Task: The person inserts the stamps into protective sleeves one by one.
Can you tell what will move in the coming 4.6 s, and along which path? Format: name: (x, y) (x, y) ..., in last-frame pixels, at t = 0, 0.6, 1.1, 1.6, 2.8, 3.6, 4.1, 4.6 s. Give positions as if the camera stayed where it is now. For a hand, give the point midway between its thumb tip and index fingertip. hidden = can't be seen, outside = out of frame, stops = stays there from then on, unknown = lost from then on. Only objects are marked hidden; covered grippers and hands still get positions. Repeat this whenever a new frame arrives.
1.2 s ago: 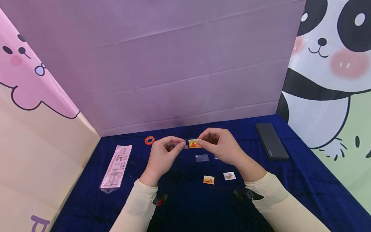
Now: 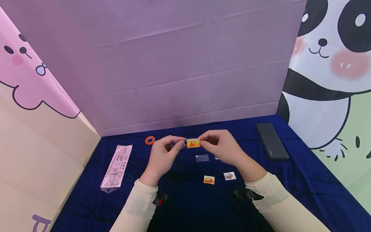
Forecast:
yellow stamp with red figure: (193, 143) (193, 145) (193, 144) (193, 145) (191, 145) (186, 142) (182, 143) (181, 146)
clear plastic stamp sleeve: (191, 143) (192, 144) (192, 144) (192, 144) (192, 145) (187, 142) (184, 142) (182, 146)
right hand: (206, 141) (206, 143) (206, 143) (206, 144) (205, 143) (210, 148) (213, 161) (215, 171)

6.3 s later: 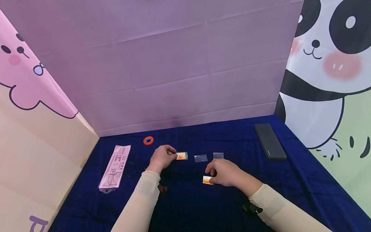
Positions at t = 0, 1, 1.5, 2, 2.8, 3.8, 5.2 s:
yellow and orange stamp with dark figure: (208, 180) (209, 180) (209, 178) (213, 167) (224, 144) (224, 145) (212, 138)
clear plastic stamp sleeve: (201, 158) (201, 158) (201, 158) (201, 158) (201, 158) (201, 153) (191, 143)
left hand: (184, 152) (187, 152) (191, 151) (198, 152) (206, 155) (207, 155) (196, 140)
right hand: (214, 176) (216, 178) (216, 177) (219, 166) (230, 142) (230, 143) (219, 136)

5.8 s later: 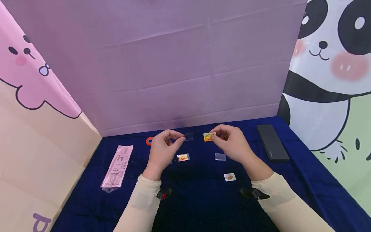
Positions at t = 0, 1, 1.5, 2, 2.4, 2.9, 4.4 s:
yellow and orange stamp with dark figure: (210, 137) (208, 138) (208, 136) (206, 136) (205, 137) (204, 140) (201, 142)
clear plastic stamp sleeve: (187, 137) (188, 137) (191, 137) (193, 140) (194, 140) (194, 140) (195, 143)

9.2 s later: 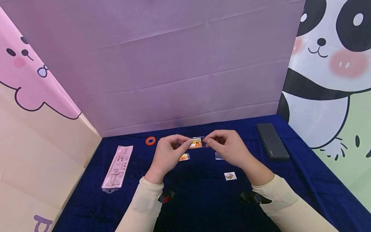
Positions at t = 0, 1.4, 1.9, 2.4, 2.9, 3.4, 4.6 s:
yellow and orange stamp with dark figure: (195, 143) (196, 144) (194, 142) (194, 142) (197, 143) (201, 147) (202, 157)
clear plastic stamp sleeve: (197, 142) (198, 144) (196, 142) (196, 142) (199, 143) (202, 147) (203, 157)
left hand: (198, 141) (198, 142) (196, 141) (197, 140) (201, 140) (203, 144) (204, 154)
right hand: (211, 141) (211, 142) (220, 147) (233, 163) (238, 171) (238, 174) (241, 173)

